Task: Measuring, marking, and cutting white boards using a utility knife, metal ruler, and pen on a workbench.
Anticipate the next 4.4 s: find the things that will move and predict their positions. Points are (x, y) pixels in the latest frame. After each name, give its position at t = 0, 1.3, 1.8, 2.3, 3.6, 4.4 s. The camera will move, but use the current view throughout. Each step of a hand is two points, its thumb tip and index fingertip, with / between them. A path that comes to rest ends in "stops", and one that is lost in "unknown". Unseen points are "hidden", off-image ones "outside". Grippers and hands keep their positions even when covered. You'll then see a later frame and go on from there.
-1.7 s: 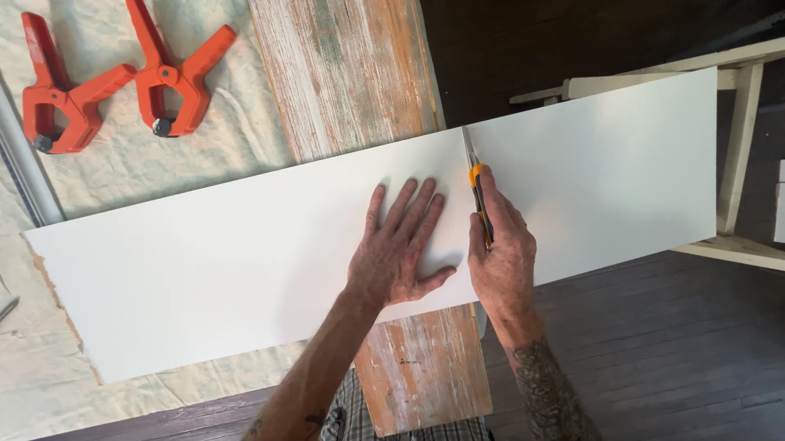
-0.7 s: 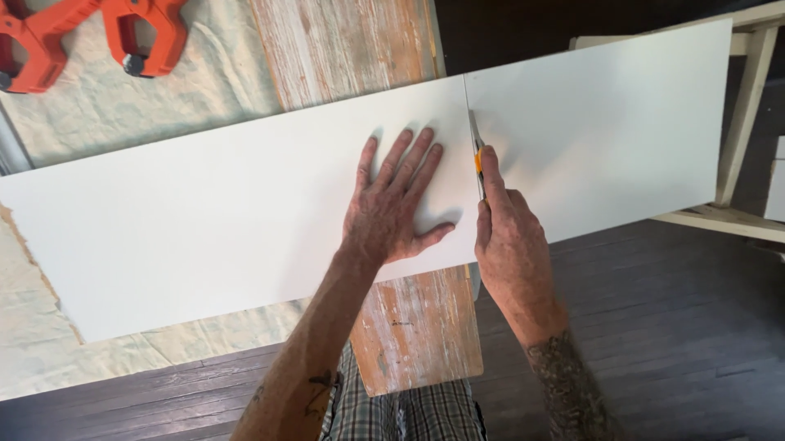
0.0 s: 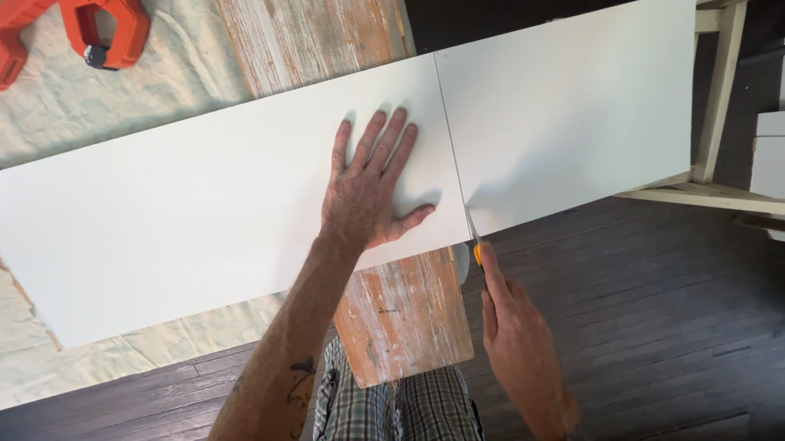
yellow and black utility knife: (478, 252) (443, 93) (443, 95) (442, 98) (463, 190) (488, 296)
left hand: (434, 206)/(413, 126) (430, 202)/(412, 123) (429, 203)/(411, 123) (429, 203)/(410, 124) (433, 200)/(410, 121) (441, 214)/(429, 133)
right hand: (482, 298)/(484, 247) (448, 135)/(451, 77) (449, 137)/(450, 80) (447, 140)/(451, 83) (468, 233)/(472, 182) (491, 334)/(497, 286)

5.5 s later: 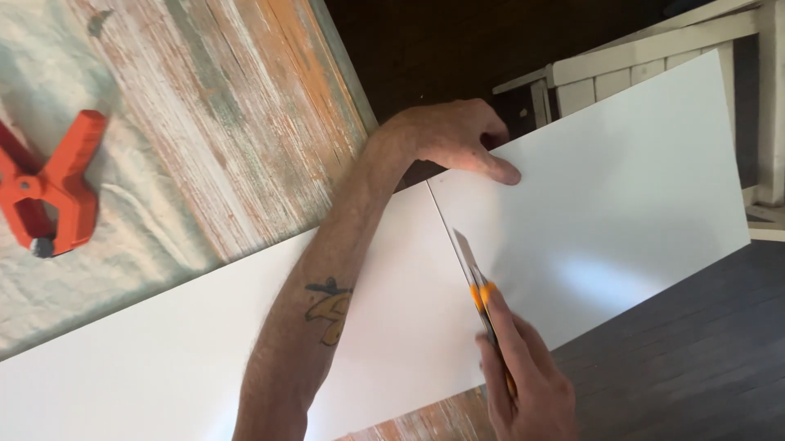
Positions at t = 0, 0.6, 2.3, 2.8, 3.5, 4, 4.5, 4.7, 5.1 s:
yellow and black utility knife: (483, 298) (443, 234) hidden (443, 237) (445, 246) (517, 375) (490, 304) (477, 272) (445, 229)
small rectangular white board piece: (607, 208) (561, 193) (560, 201) (552, 195) (551, 198) (542, 204) stops
left hand: (508, 179)/(471, 145) (484, 170)/(468, 164) (491, 172)/(458, 148) (484, 166)/(452, 146) (486, 168)/(464, 157) (481, 168)/(451, 154) (486, 167)/(454, 145) (484, 169)/(453, 148) (484, 168)/(455, 152)
right hand: (486, 345)/(488, 299) (452, 278)/(451, 235) unknown

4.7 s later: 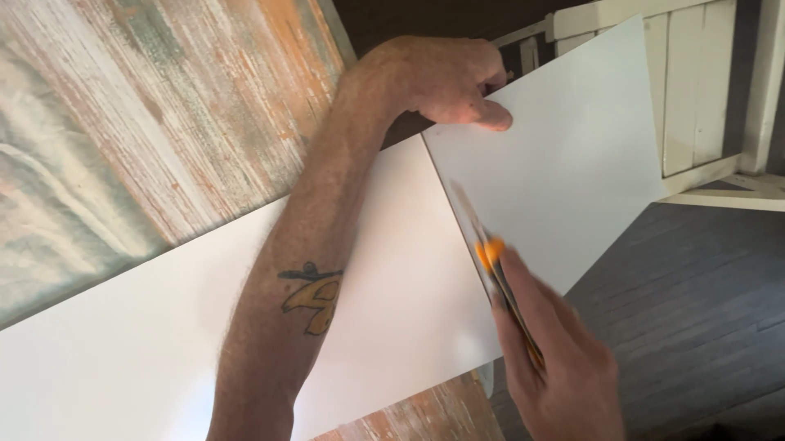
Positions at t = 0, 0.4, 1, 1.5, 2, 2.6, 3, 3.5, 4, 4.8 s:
yellow and black utility knife: (489, 255) (452, 201) (464, 243) (505, 364) outside outside hidden hidden hidden hidden
small rectangular white board piece: (554, 174) (550, 168) (547, 171) (554, 151) outside outside outside outside outside outside
left hand: (496, 126)/(460, 97) (495, 125)/(460, 104) (499, 134)/(471, 113) (508, 109)/(473, 101) outside outside outside outside outside outside
right hand: (495, 316)/(505, 259) (465, 261)/(466, 202) (477, 309)/(472, 244) (519, 418)/(524, 363) outside/(502, 384) outside outside outside outside outside

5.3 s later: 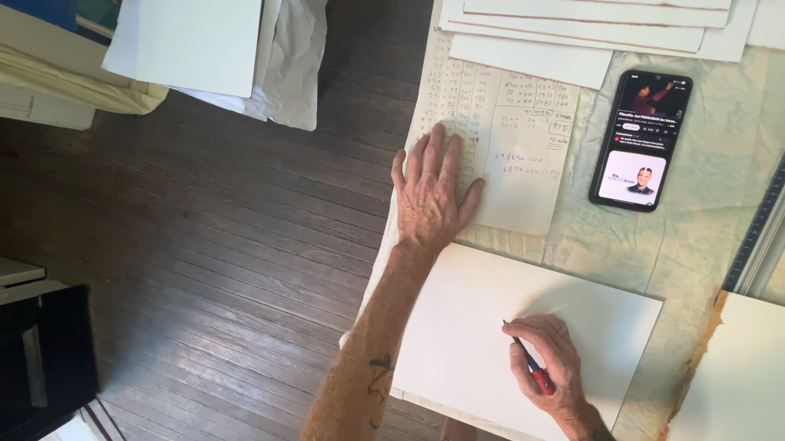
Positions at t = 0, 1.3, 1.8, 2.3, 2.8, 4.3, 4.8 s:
red and blue pen: (530, 360) (531, 353) (529, 353) (509, 336) (506, 336) (516, 340) (516, 336)
left hand: (480, 181)/(456, 137) (487, 182)/(460, 141) (473, 413)/(463, 330) (476, 402)/(467, 328) (469, 378)/(462, 326) stops
right hand: (518, 340)/(507, 331) (517, 337)/(513, 327) (500, 327)/(504, 325) (491, 313)/(494, 312) (491, 311)/(491, 314) (502, 313)/(498, 319) (503, 312)/(499, 316)

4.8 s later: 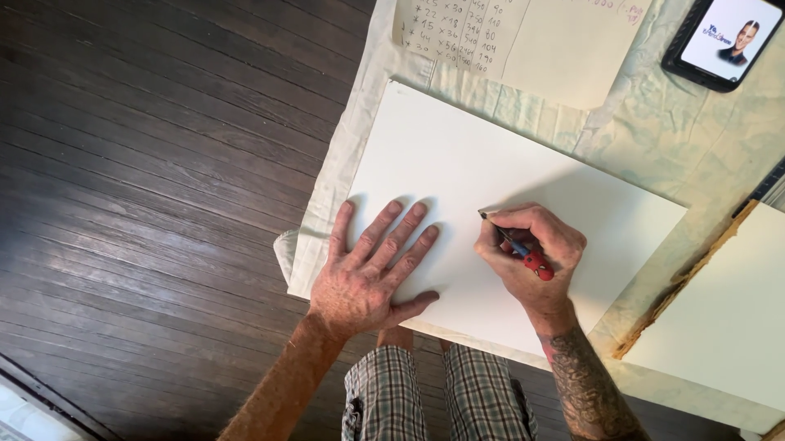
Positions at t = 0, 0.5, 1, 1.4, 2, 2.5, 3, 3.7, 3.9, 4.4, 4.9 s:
red and blue pen: (519, 247) (527, 254) (525, 250) (537, 255) (529, 254) (535, 254) (544, 255) (545, 261) (551, 258) stops
right hand: (495, 216)/(493, 221) (502, 221)/(499, 226) (493, 224)/(498, 224) (508, 223)/(511, 226) (500, 222)/(505, 228) (508, 223)/(510, 229) (514, 224)/(518, 228) (519, 226)/(519, 232) (524, 227)/(523, 232) stops

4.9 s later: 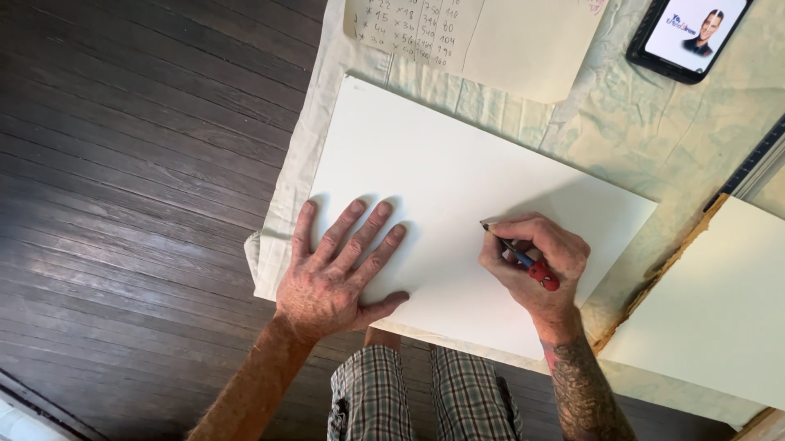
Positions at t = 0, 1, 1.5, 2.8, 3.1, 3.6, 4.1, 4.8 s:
small rectangular white board piece: (465, 218) (465, 218) (465, 218) (463, 239) outside outside stops
red and blue pen: (522, 258) (529, 260) (535, 255) (650, 274) outside outside outside outside
left hand: (409, 289)/(410, 231) (408, 288)/(409, 230) (408, 289)/(409, 230) (269, 114)/(243, 156) (371, 34)/outside (441, 39)/outside (428, 3)/outside outside
right hand: (493, 227)/(495, 231) (503, 227)/(502, 231) (506, 227)/(509, 229) (626, 238)/(627, 265) outside outside outside outside

